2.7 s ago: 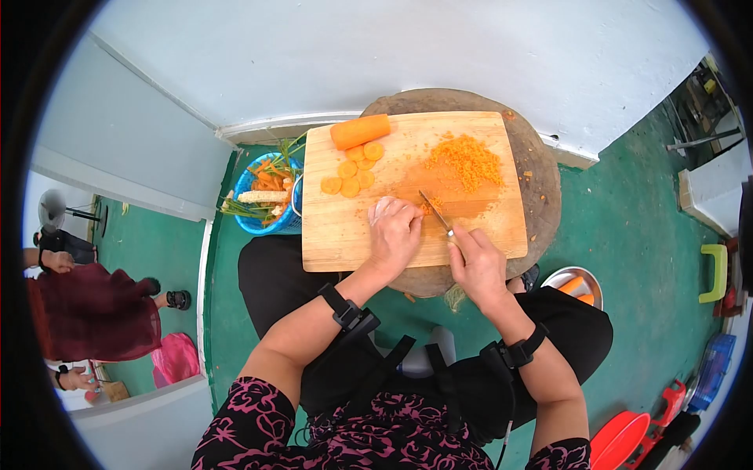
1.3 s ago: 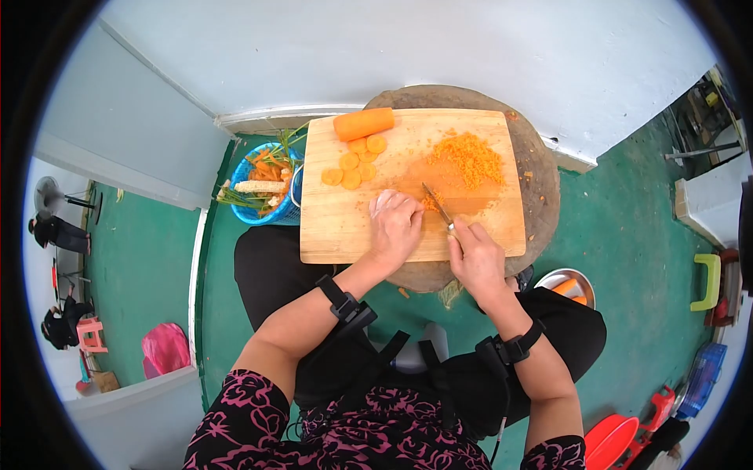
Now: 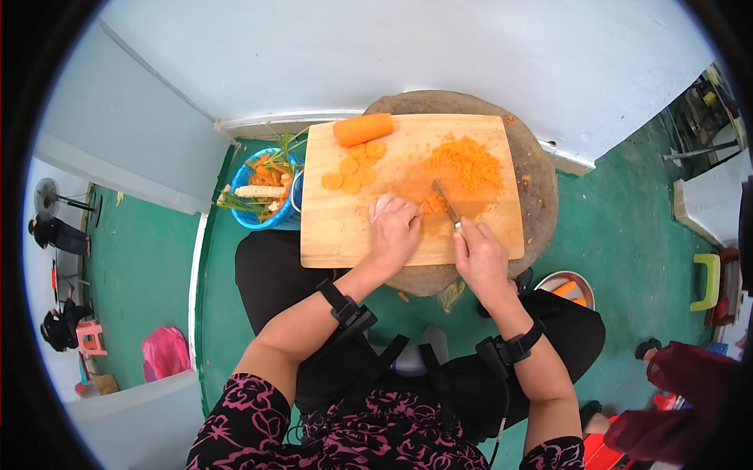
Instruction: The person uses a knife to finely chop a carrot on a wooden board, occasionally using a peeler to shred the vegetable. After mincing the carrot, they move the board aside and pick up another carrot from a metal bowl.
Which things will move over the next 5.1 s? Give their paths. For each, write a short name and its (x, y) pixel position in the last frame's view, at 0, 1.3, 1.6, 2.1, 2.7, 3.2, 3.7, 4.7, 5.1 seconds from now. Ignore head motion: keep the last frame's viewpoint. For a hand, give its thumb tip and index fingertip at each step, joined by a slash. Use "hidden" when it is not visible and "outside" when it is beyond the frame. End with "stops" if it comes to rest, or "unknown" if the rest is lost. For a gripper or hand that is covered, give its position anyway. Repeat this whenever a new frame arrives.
small kitchen knife: (448, 206) (435, 214) (433, 215) (432, 216) (436, 214) (430, 214) (424, 213) (423, 211) (420, 209)
left hand: (419, 214)/(418, 214) (416, 215)/(416, 216) (417, 214)/(417, 215) (417, 214)/(417, 215) (419, 214)/(418, 216) (412, 213)/(412, 213) (399, 208)/(399, 206) stops
right hand: (459, 236)/(465, 219) (447, 245)/(451, 228) (444, 247)/(449, 230) (443, 245)/(447, 229) (446, 244)/(451, 229) (440, 245)/(444, 240) (431, 245)/(439, 221) (429, 242)/(440, 231) (425, 240)/(434, 233)

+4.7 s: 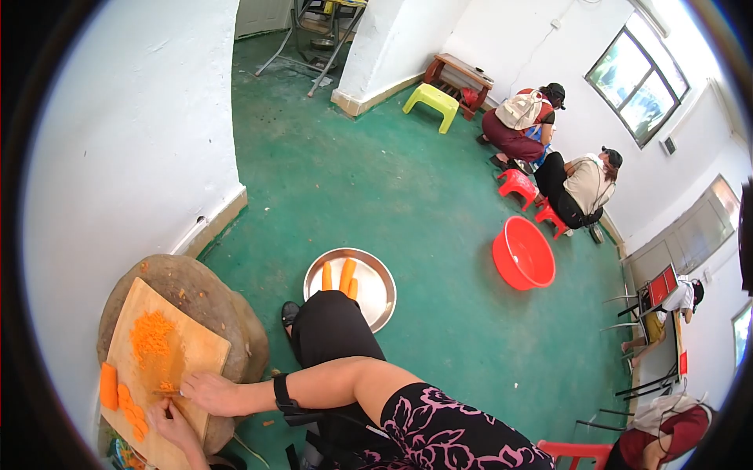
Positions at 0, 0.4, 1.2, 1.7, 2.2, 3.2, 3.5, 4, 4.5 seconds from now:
right hand: (197, 401)/(190, 389) (196, 402)/(193, 392) (193, 402)/(193, 392) (196, 403)/(192, 392) (194, 403)/(193, 392) (196, 402)/(194, 395) (191, 390)/(194, 383) (195, 387)/(186, 375) (195, 387)/(184, 376)

